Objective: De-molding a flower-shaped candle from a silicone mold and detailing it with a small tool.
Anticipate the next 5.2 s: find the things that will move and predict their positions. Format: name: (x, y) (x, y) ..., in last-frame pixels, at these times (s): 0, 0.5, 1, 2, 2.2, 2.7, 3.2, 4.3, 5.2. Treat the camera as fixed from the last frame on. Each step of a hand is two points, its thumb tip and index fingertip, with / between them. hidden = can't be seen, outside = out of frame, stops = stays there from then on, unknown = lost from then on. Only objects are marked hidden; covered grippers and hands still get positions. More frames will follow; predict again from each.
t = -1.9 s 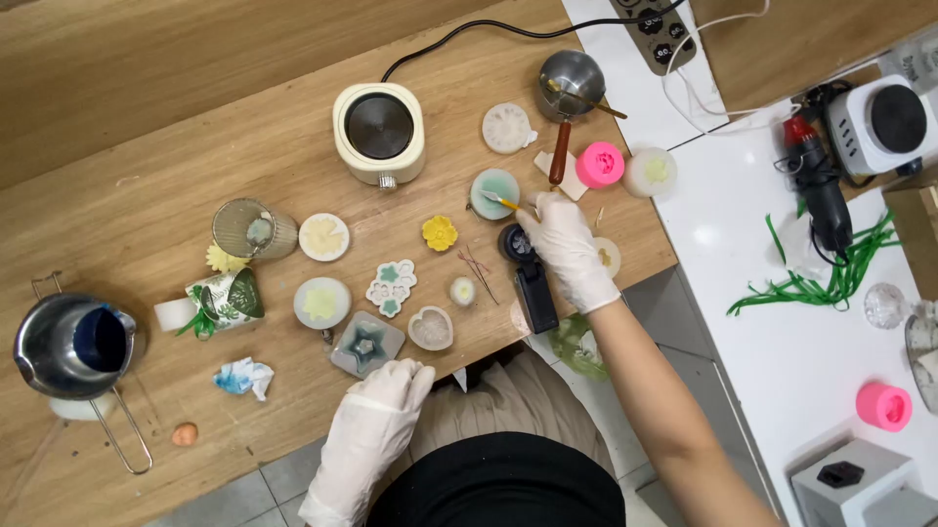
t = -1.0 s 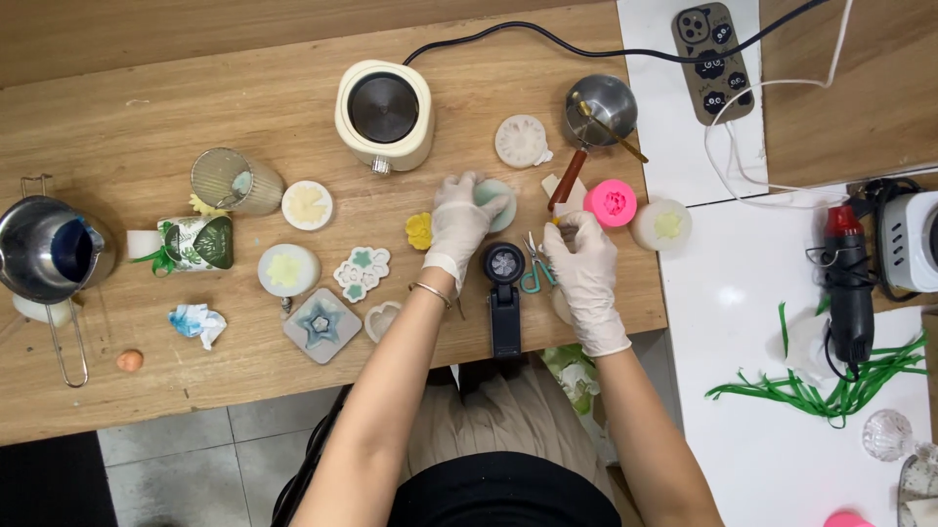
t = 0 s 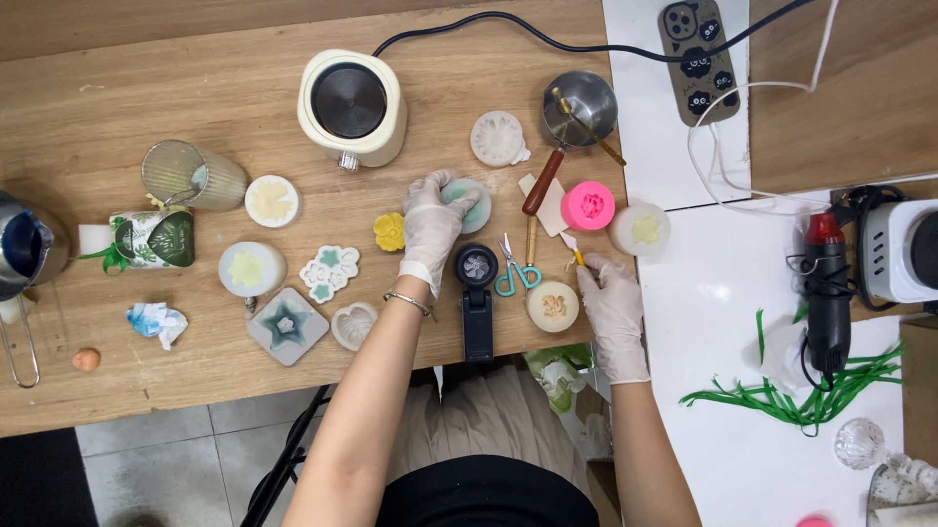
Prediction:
round white silicone flower mold: (642, 230) (648, 234) (644, 235) (368, 326) (351, 310) (361, 320) (441, 372) (422, 326) (441, 322)
pale green flower candle: (645, 230) (651, 234) (574, 260) (362, 333) (347, 304) (348, 328) hidden (415, 328) (434, 323)
left hand: (475, 197)/(450, 175) (486, 210)/(455, 170) (406, 343)/(393, 308) (355, 307)/(353, 287) (334, 295)/(337, 275) (339, 289)/(353, 295) (424, 368)/(425, 347) (401, 294)/(413, 303) (411, 307)/(425, 272)
right hand: (583, 269)/(590, 259) (627, 244)/(687, 226) (617, 257)/(654, 227) (370, 346)/(401, 276) (348, 318)/(364, 272) (364, 313)/(364, 288) (463, 369)/(464, 344) (443, 311)/(437, 295) (475, 300)/(451, 295)

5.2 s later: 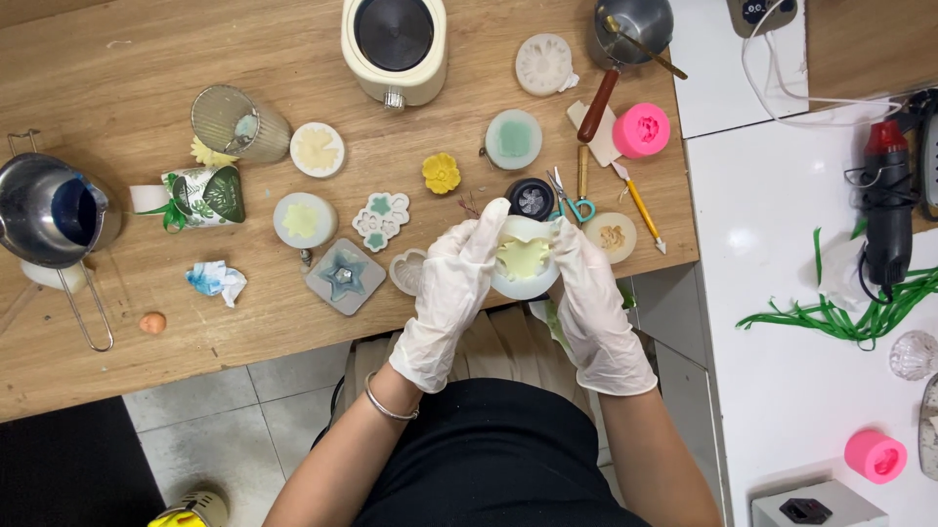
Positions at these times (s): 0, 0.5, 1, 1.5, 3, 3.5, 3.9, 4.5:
round white silicone flower mold: (523, 258) (531, 258) (541, 259) (514, 230) (529, 237) (540, 253) (537, 263) (538, 268)
pale green flower candle: (522, 258) (529, 256) (542, 266) (510, 232) (529, 237) (539, 253) (536, 263) (537, 270)
left hand: (489, 246)/(508, 207) (507, 228)/(511, 229) (539, 235)/(529, 243) (501, 207)/(496, 214) (497, 212)/(507, 216) (512, 219)/(524, 225) (512, 237)/(524, 244) (508, 226)/(533, 246)
right hand: (568, 229)/(533, 230) (579, 222)/(542, 233) (580, 206)/(534, 207) (536, 220)/(524, 198) (551, 240)/(538, 210) (559, 277)/(538, 218) (561, 266)/(534, 226) (568, 256)/(539, 240)

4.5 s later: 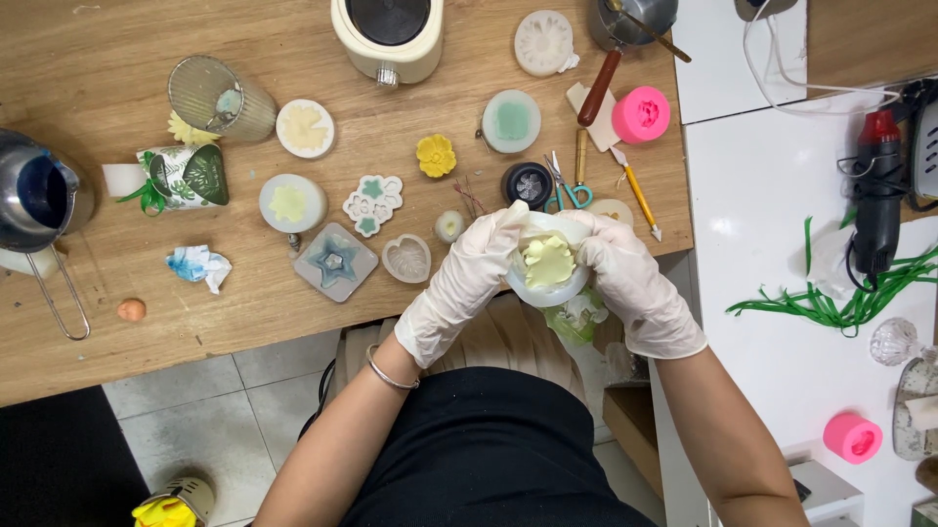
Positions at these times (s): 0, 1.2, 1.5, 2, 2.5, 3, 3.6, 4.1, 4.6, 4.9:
round white silicone flower mold: (548, 259) (554, 240) (549, 235) (563, 235) (571, 227) (577, 220) (611, 225) (700, 222) (737, 217) (734, 214)
pale green flower candle: (547, 261) (553, 240) (545, 231) (557, 233) (556, 227) (547, 219) (559, 223) (625, 206) (680, 212) (668, 210)
left hand: (520, 215)/(543, 236) (530, 208)/(540, 203) (543, 194)/(536, 187) (544, 202)/(540, 197) (584, 258)/(543, 189) (567, 241)/(548, 199) (548, 211)/(559, 200) (586, 184)/(624, 174) (662, 190)/(680, 177) (680, 241)/(674, 174)
right hand: (578, 246)/(548, 229) (586, 244)/(559, 203) (564, 246)/(559, 201) (575, 236)/(585, 199) (573, 232)/(589, 190) (574, 221)/(583, 186) (625, 216)/(634, 190) (725, 233)/(740, 197) (753, 233)/(783, 202) (741, 238)/(780, 204)

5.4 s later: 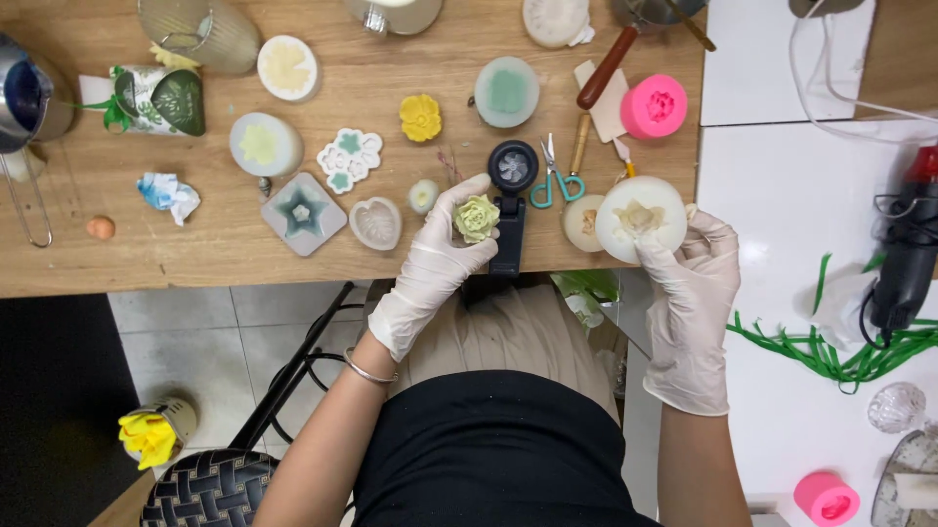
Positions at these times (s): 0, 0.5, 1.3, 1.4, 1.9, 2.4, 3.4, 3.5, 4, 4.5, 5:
round white silicone flower mold: (640, 221) (541, 221) (507, 215) (496, 217) (448, 224) (393, 246) (391, 233) (404, 237) (443, 263) (428, 248) (296, 247)
pale green flower candle: (476, 218) (460, 248) hidden hidden hidden hidden hidden hidden hidden hidden (488, 256)
left hand: (493, 249)/(486, 180) (468, 264)/(450, 218) (495, 231)/(502, 221) (481, 226)/(489, 217) (440, 251)/(433, 226) (387, 279)/(371, 251) (381, 249)/(395, 228) (393, 253)/(405, 232) (426, 253)/(444, 246) (416, 248)/(426, 242) (272, 259)/(292, 249)
right hand: (647, 240)/(687, 215) (550, 237)/(582, 206) (515, 225)/(535, 179) (511, 219)/(511, 203) (454, 244)/(458, 233) (401, 268)/(402, 251) (393, 258)/(394, 239) (402, 251)/(403, 234) (449, 262)/(455, 253) (420, 255)/(421, 245) (175, 15)/(179, 1)

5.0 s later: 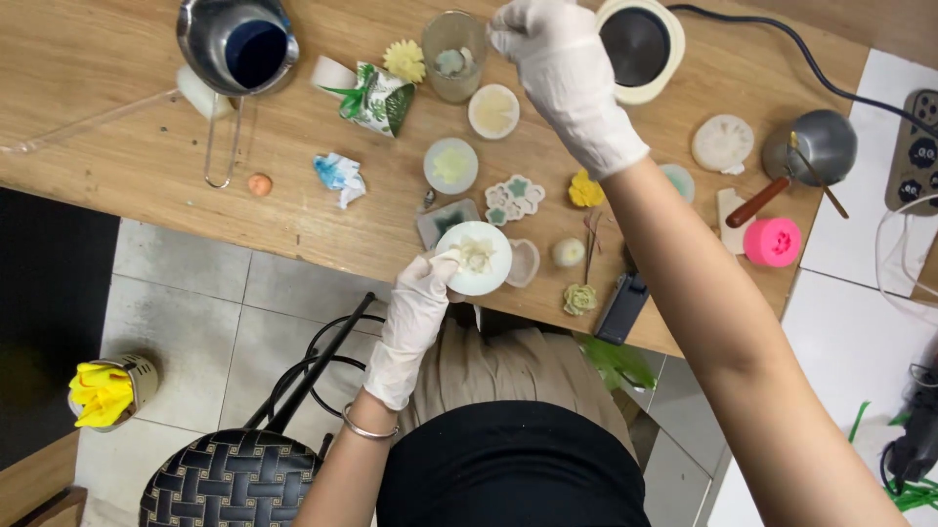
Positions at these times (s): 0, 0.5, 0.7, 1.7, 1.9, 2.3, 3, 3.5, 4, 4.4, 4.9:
round white silicone flower mold: (473, 258) (408, 222) (438, 198) (596, 350) (607, 340) (617, 335) (610, 334) (608, 334) (593, 338) (566, 326) (518, 309)
small steel saucepan with wooden handle: (813, 148) (813, 148) (813, 148) (813, 148) (813, 148) (813, 148) (813, 148) (813, 148) (889, 177) (884, 119) (747, 57)
left hand: (455, 263)/(462, 257) (380, 221)/(396, 219) (430, 202)/(435, 203) (579, 346)/(573, 339) (586, 332)/(582, 336) (591, 322)/(590, 324) (608, 344)/(597, 331) (600, 333)/(586, 329) (587, 334)/(575, 332) (558, 324)/(549, 323) (505, 308)/(503, 304)
right hand: (490, 35)/(496, 25) (454, 44)/(452, 29) (429, 218)/(430, 194) (598, 354)/(611, 352) (619, 346)/(637, 338) (638, 337)/(645, 326) (617, 333)/(632, 324) (921, 197)/(927, 184) (804, 220)/(794, 233) (764, 211)/(749, 203) (735, 177)/(705, 190)

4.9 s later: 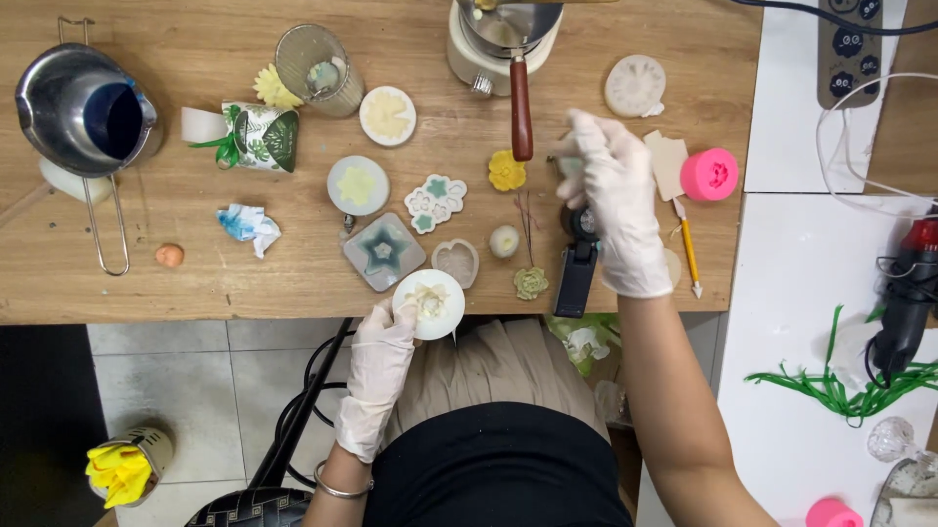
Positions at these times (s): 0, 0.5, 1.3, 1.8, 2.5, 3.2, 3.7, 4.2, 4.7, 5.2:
round white silicone flower mold: (429, 303) (430, 300) (438, 235) (442, 70) outside (438, 1) (452, 15) outside outside outside
pale green flower candle: (531, 283) (523, 281) outside (477, 3) (477, 3) (477, 3) (477, 3) (477, 3) hidden hidden
left hand: (412, 306)/(416, 301) (411, 300)/(417, 296) (414, 242)/(424, 236) (438, 103)/(420, 77) outside (444, 7)/outside outside/(414, 14) outside outside outside
right hand: (579, 117)/(564, 136) (523, 296)/(534, 262) (508, 44)/(505, 5) (456, 94)/(460, 68) outside outside (466, 0)/(479, 4) outside outside (461, 4)/outside

